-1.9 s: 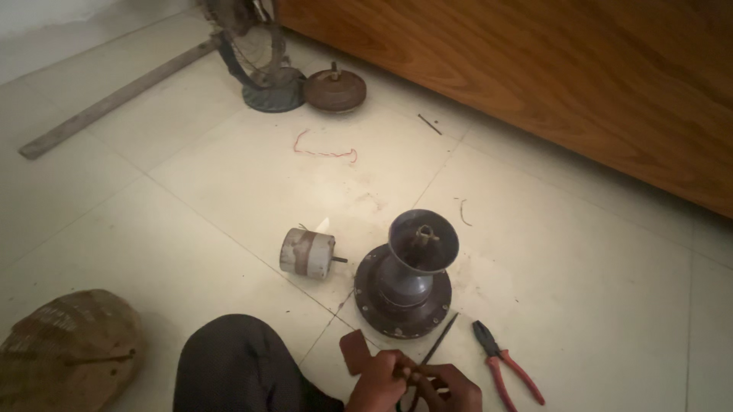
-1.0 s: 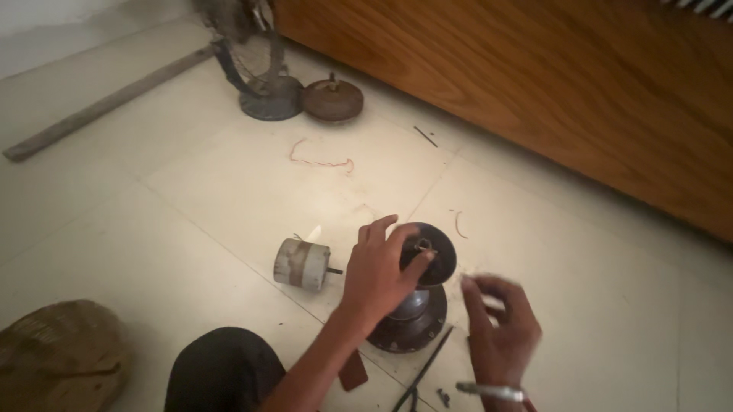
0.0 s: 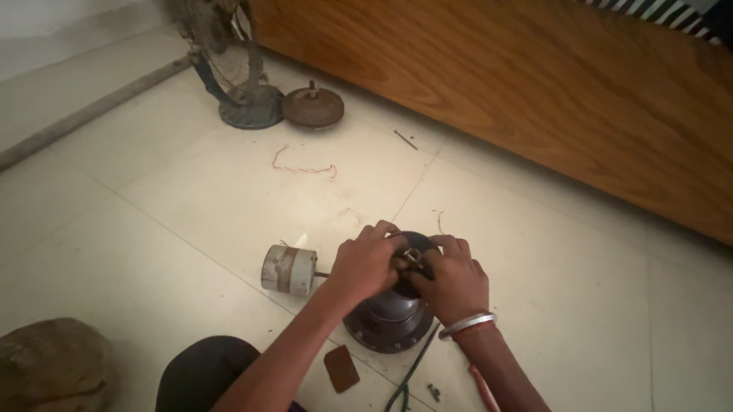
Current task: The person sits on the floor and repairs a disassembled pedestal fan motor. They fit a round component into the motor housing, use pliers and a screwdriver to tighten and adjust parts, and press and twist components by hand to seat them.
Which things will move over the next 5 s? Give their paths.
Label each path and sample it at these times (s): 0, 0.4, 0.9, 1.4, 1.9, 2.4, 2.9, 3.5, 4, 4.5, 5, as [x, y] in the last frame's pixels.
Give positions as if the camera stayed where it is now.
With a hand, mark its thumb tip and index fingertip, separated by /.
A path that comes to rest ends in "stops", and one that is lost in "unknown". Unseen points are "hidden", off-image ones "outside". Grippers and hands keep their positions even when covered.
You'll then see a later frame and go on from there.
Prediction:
dark fan motor housing with cup-shaped canopy: [393, 300] [391, 303] [389, 302] [389, 302] [391, 304] [389, 306] [378, 308] [382, 309] [380, 308] [380, 303] [382, 291]
left hand: [401, 265]/[405, 247] [397, 268]/[399, 257] [392, 262]/[384, 253] [411, 262]/[385, 260] [414, 265]/[389, 275] [409, 263]/[385, 275] [401, 266]/[377, 283] [406, 265]/[396, 282] [405, 264]/[383, 282] [416, 242]/[390, 257] [378, 252]/[413, 224]
right hand: [414, 275]/[422, 259] [408, 277]/[421, 262] [404, 281]/[420, 272] [414, 285]/[426, 275] [431, 291]/[424, 272] [444, 277]/[445, 271] [417, 265]/[409, 289] [418, 265]/[420, 287] [414, 272]/[415, 274] [404, 273]/[415, 264] [402, 257]/[425, 241]

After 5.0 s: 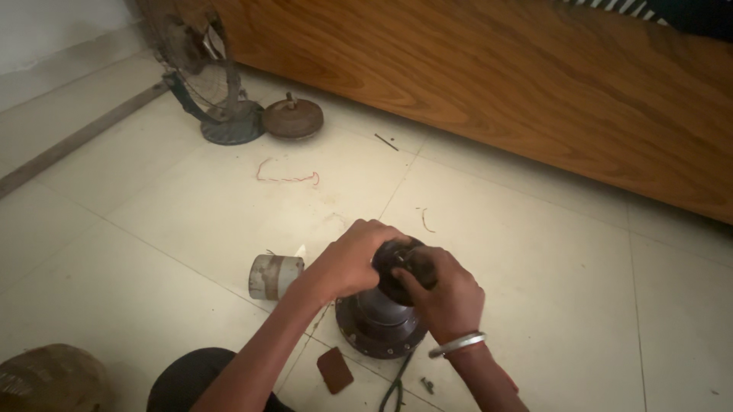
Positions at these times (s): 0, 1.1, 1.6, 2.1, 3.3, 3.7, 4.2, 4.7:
left hand: [378, 269]/[406, 241] [407, 232]/[396, 224] [402, 243]/[385, 243] [402, 243]/[416, 233] [404, 251]/[405, 232] [405, 259]/[411, 245] [406, 265]/[409, 252] [396, 275]/[412, 257]
right hand: [400, 272]/[419, 256] [391, 259]/[404, 244] [389, 268]/[401, 254] [405, 264]/[415, 247] [402, 268]/[407, 264] [460, 310]/[469, 301] [426, 384]/[418, 374] [425, 378]/[431, 371]

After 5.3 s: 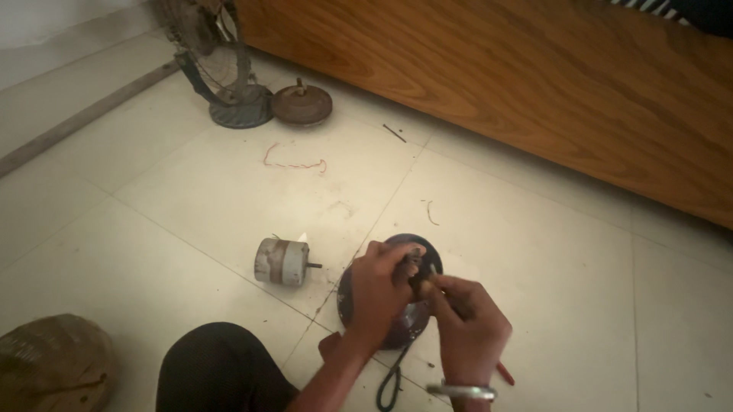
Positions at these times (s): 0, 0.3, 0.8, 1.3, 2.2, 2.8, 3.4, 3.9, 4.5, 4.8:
dark fan motor housing with cup-shaped canopy: [391, 291] [392, 292] [388, 295] [388, 295] [390, 301] [393, 304] [402, 302] [397, 300] [388, 304] [390, 303]
short metal bolt: [426, 282] [421, 279] [415, 269] [415, 270] [412, 263] hidden hidden hidden hidden hidden
small metal pin fastener: [431, 365] [431, 365] [431, 365] [431, 365] [431, 365] [431, 365] [431, 365] [421, 327] [410, 283] [405, 261]
left hand: [414, 263]/[419, 246] [418, 272]/[424, 249] [407, 280]/[419, 251] [412, 277]/[417, 253] [403, 274]/[414, 259] [412, 265]/[424, 251] [423, 258]/[417, 254] [408, 254]/[408, 248] [403, 259]/[406, 245] [401, 260]/[402, 246]
right hand: [431, 288]/[440, 281] [421, 285]/[431, 277] [415, 274]/[425, 269] [415, 275]/[422, 269] [406, 269]/[423, 271] [410, 263]/[432, 272] [439, 337]/[445, 320] [416, 363]/[422, 351] [409, 270]/[413, 262] [406, 276]/[411, 265]

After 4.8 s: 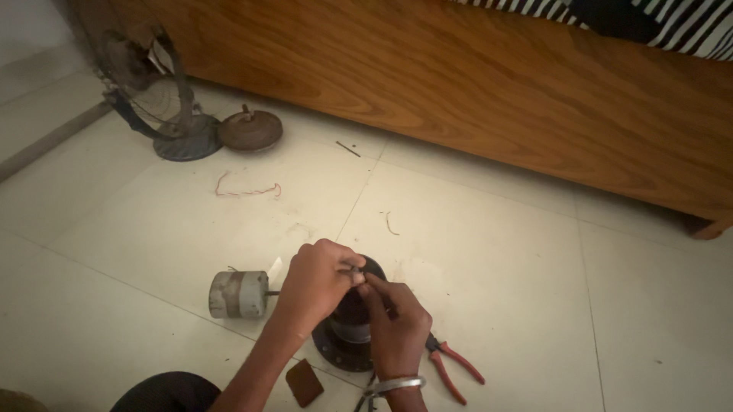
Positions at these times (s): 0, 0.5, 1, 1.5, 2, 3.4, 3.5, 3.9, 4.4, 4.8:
small metal pin fastener: [363, 276] [368, 270] [369, 269] [372, 268] [369, 270] [371, 263] [371, 264] [370, 268] stops
left hand: [359, 275]/[360, 260] [360, 268]/[362, 257] [356, 267]/[364, 258] [356, 268]/[367, 262] [362, 258]/[365, 261] [344, 260]/[349, 259] [343, 262]/[350, 257] [349, 265]/[356, 257] stops
right hand: [366, 290]/[370, 278] [366, 285]/[373, 272] [369, 282]/[372, 268] [373, 282]/[378, 270] [370, 275]/[371, 271] [372, 271]/[371, 266] [371, 271]/[372, 268] [375, 270]/[378, 287] [397, 281]/[399, 266] [387, 303]/[385, 271]

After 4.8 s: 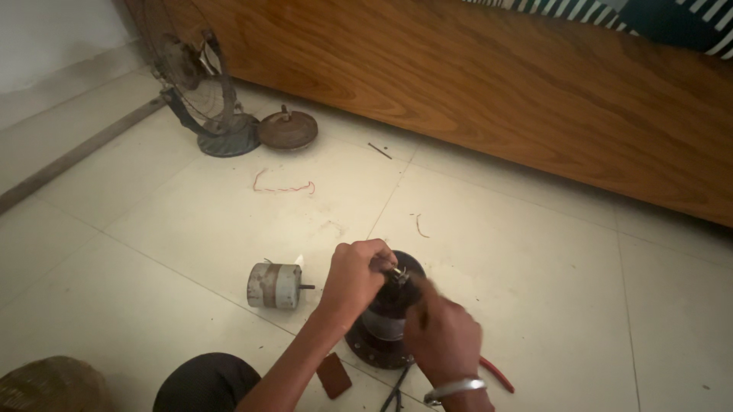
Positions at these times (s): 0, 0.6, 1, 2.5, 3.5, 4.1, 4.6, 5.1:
left hand: [377, 271]/[390, 260] [384, 269]/[395, 257] [387, 265]/[399, 258] [388, 266]/[397, 260] [394, 265]/[404, 259] stops
right hand: [417, 307]/[416, 276] [423, 304]/[418, 270] [428, 301]/[434, 265] [417, 277]/[420, 271] [424, 266]/[426, 281] [419, 274]/[427, 279] [420, 279]/[427, 268] [417, 276]/[425, 270]

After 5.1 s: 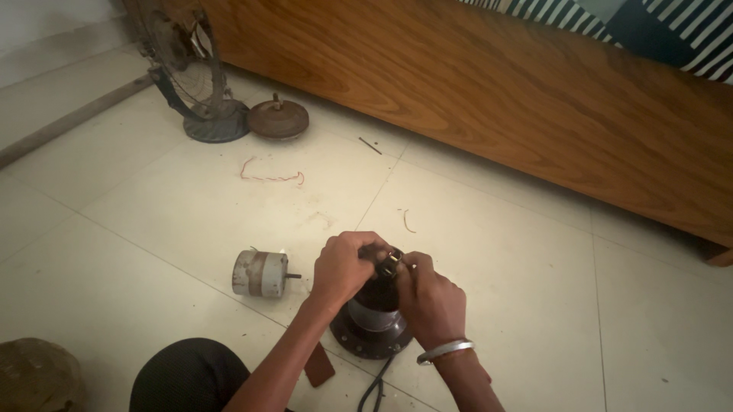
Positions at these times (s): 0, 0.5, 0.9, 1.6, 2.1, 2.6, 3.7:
left hand: [382, 253]/[388, 250] [376, 256]/[387, 249] [376, 254]/[385, 248] [377, 253]/[384, 251] [368, 259]/[381, 252] [371, 257]/[379, 254] [363, 265]/[380, 255]
right hand: [400, 266]/[408, 261] [403, 259]/[408, 270] [399, 269]/[406, 260] [396, 270]/[402, 264] [399, 267]/[404, 268] [392, 268]/[401, 264] [397, 264]/[396, 270]

